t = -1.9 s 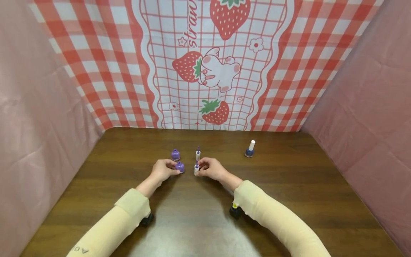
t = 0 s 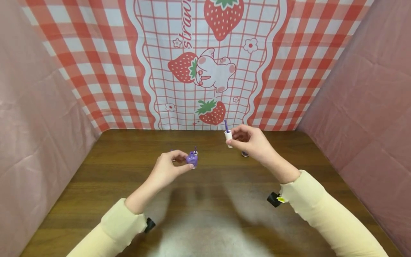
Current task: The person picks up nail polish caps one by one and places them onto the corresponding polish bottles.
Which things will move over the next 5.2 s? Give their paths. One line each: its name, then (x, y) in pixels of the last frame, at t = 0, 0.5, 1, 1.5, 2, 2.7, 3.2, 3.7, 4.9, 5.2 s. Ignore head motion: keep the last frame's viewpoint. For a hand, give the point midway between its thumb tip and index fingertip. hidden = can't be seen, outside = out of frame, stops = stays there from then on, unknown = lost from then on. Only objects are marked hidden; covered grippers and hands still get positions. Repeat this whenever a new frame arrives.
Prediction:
purple nail polish bottle: (192, 160) (198, 157) (206, 163) (208, 170) (208, 171) (207, 171) (208, 172) (211, 172) (214, 171) (214, 171)
white nail polish cap with brush: (229, 138) (235, 130) (232, 143) (233, 150) (232, 152) (230, 154) (229, 156) (226, 159) (219, 158) (218, 157)
left hand: (195, 163) (202, 161) (209, 166) (211, 171) (211, 171) (211, 171) (212, 171) (214, 172) (217, 170) (217, 169)
right hand: (232, 140) (237, 131) (236, 145) (235, 151) (234, 152) (231, 156) (229, 157) (226, 160) (219, 158) (219, 158)

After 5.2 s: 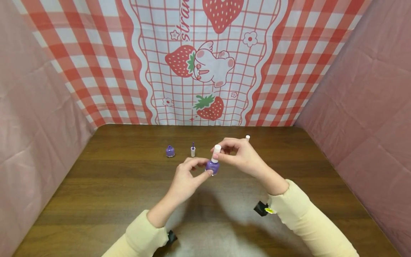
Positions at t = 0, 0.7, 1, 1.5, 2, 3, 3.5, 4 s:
right hand: (217, 154) (220, 154) (218, 156) (214, 150) (215, 149) (216, 152) (218, 152) (215, 144)

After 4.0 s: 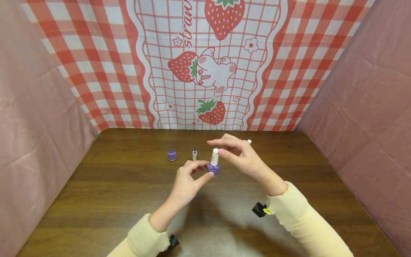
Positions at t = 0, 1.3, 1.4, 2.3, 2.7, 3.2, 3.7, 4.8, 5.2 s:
right hand: (217, 148) (215, 154) (215, 154) (215, 151) (215, 149) (217, 153) (217, 154) (219, 155) (217, 150)

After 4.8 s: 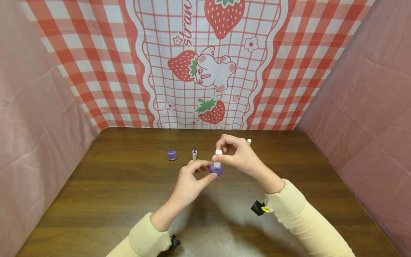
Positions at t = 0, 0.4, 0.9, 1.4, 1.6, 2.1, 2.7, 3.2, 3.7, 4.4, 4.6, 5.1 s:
purple nail polish bottle: (216, 170) (215, 169) (216, 169) (215, 169) (215, 169) (214, 169) (214, 168) (214, 167) (214, 163) (233, 152) (236, 152) (245, 152)
white nail polish cap with brush: (218, 158) (215, 157) (217, 158) (216, 158) (216, 157) (215, 156) (214, 157) (214, 156) (215, 152) (236, 141) (240, 141) (248, 143)
left hand: (219, 169) (217, 168) (218, 168) (218, 168) (218, 168) (217, 167) (217, 167) (218, 167) (215, 163) (183, 145) (178, 145) (174, 149)
right hand: (219, 155) (217, 149) (217, 154) (217, 155) (216, 154) (216, 154) (216, 155) (215, 153) (218, 149) (239, 138) (242, 138) (251, 139)

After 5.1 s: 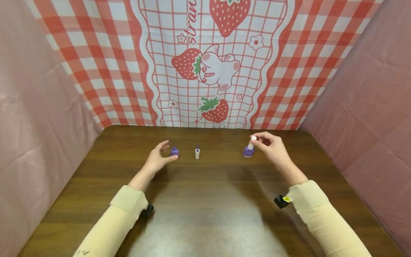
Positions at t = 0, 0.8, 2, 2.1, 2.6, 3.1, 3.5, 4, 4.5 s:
purple nail polish bottle: (249, 152) (257, 157) (261, 160) stops
white nail polish cap with brush: (252, 142) (261, 149) (264, 152) stops
right hand: (255, 139) (264, 145) (262, 142) (258, 141) (235, 139) (216, 145) (205, 150) (201, 154) (201, 154)

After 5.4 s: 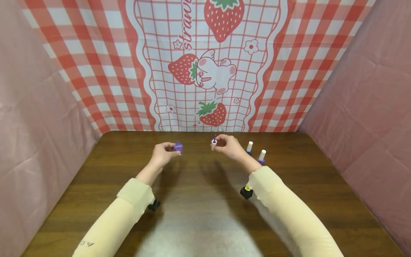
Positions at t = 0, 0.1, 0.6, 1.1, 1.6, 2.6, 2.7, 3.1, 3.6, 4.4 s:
purple nail polish bottle: (178, 148) (178, 146) (182, 141) (188, 143) (196, 149) (213, 167) (213, 168) (212, 169) stops
white nail polish cap with brush: (214, 144) (216, 143) (228, 133) (238, 126) (243, 128) (246, 141) (245, 142) (241, 147) (236, 152) (234, 155)
left hand: (182, 149) (183, 148) (186, 142) (193, 143) (200, 151) (217, 169) stops
right hand: (217, 145) (219, 144) (231, 134) (239, 127) (248, 130) (249, 141) (248, 143) (242, 147) (237, 152) (234, 157)

